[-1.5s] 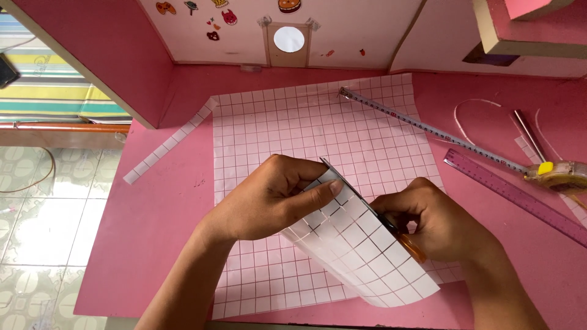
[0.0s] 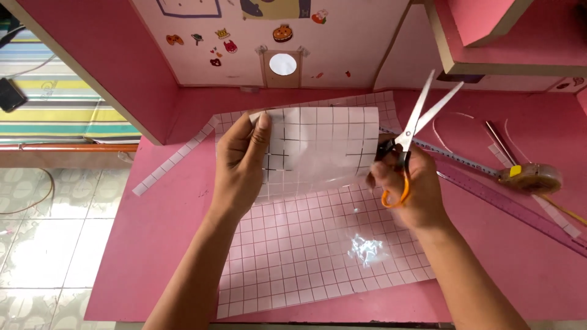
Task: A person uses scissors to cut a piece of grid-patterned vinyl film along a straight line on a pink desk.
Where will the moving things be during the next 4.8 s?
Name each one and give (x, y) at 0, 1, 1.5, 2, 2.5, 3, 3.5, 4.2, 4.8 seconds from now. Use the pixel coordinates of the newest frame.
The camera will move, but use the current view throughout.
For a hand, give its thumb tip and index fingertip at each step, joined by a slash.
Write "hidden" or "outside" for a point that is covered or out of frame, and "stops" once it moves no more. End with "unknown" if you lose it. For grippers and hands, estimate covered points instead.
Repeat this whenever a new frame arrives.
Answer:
small white grid-patterned vinyl piece: (316, 154) (315, 160) (310, 159) (301, 150) (300, 147) (315, 238) (309, 241) stops
scissors with orange and black handles: (405, 140) (431, 139) (432, 143) (423, 147) (415, 144) (383, 179) (410, 164) (361, 200) (357, 207)
left hand: (260, 123)/(279, 126) (249, 122)/(266, 127) (238, 114)/(255, 124) (219, 115)/(236, 120) (212, 116)/(229, 120) (260, 202)/(297, 196) (313, 192)/(299, 182) (310, 192)/(298, 186) (315, 197)/(303, 200)
right hand: (373, 166)/(377, 156) (378, 156)/(391, 146) (382, 176)/(385, 159) (375, 180)/(376, 164) (372, 170)/(380, 161) (362, 211)/(362, 203) (433, 202)/(384, 192) (374, 233)/(351, 221) (376, 231)/(344, 237)

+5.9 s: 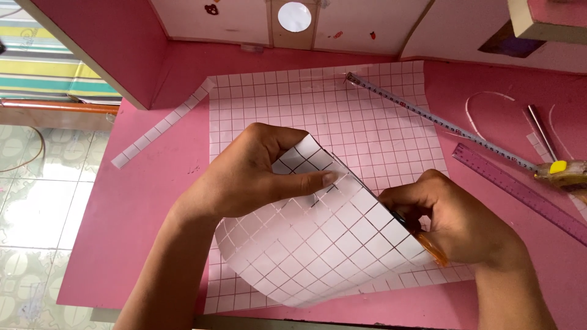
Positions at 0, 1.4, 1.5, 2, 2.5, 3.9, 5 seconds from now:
left hand: (332, 181)/(306, 186) (331, 178)/(316, 187) (330, 179)/(326, 184) (332, 178)/(321, 186) (332, 177)/(319, 185) stops
right hand: (375, 234)/(365, 236) (400, 221)/(388, 241) (379, 227)/(373, 238) (393, 223)/(382, 239) (391, 222)/(372, 237) (400, 224)/(380, 239) (386, 224)/(378, 240)

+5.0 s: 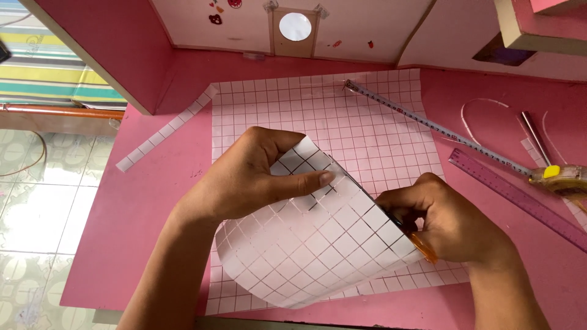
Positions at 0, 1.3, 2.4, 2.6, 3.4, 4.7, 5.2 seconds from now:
right hand: (383, 226)/(376, 240) (384, 227)/(379, 240) (378, 222)/(370, 241) (384, 229)/(368, 237) (367, 235)/(365, 239) stops

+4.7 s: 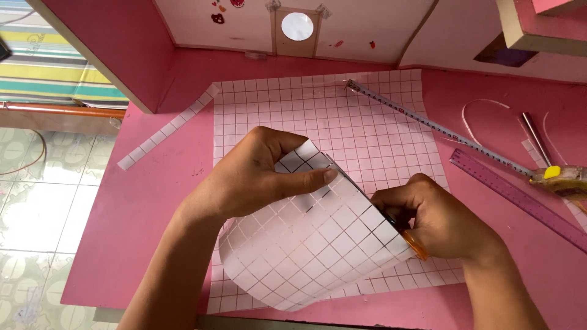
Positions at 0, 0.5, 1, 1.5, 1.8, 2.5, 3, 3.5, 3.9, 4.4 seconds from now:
left hand: (333, 176)/(320, 188) (331, 173)/(315, 189) (328, 167)/(295, 190) (329, 164)/(297, 190) (329, 163)/(286, 184) (326, 157)/(299, 179) (330, 165)/(281, 178) (323, 162)/(274, 173) (333, 171)/(291, 185) (337, 176)/(307, 191)
right hand: (371, 236)/(370, 240) (372, 235)/(374, 239) (369, 234)/(362, 234) (369, 237)/(367, 237) (368, 235)/(359, 231) (367, 238)/(365, 234) (371, 236)/(371, 234) (399, 223)/(374, 235) (380, 230)/(355, 231) (371, 241)/(361, 234)

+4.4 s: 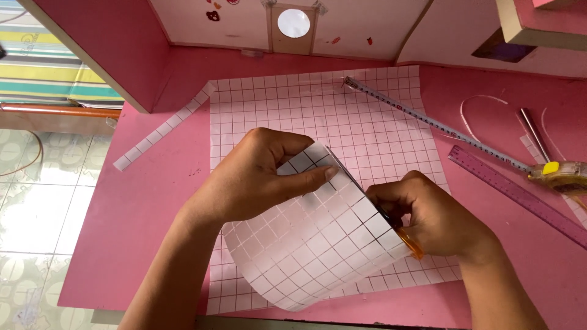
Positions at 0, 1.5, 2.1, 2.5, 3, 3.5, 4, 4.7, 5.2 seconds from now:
left hand: (334, 175)/(304, 190) (335, 171)/(293, 185) (334, 170)/(281, 179) (331, 171)/(290, 185) (334, 171)/(281, 179) (333, 171)/(285, 181) (334, 171)/(283, 179) (333, 170)/(291, 185) (331, 168)/(294, 188)

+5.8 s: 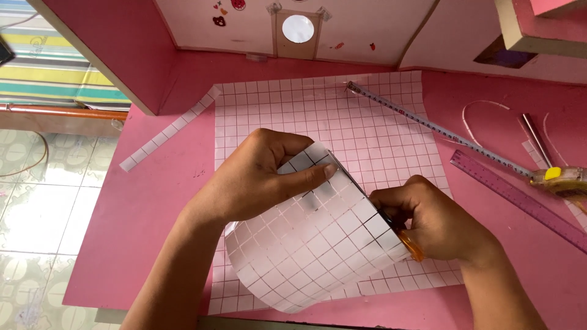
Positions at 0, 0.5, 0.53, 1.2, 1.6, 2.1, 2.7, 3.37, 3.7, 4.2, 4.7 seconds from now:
right hand: (368, 242)/(369, 240) (366, 243)/(359, 236) (366, 242)/(357, 235) (363, 242)/(364, 239) (361, 241)/(361, 237) (366, 244)/(357, 237) (360, 247)/(357, 237) (362, 241)/(357, 236) (364, 239)/(360, 236) (373, 232)/(368, 239) (379, 233)/(371, 238)

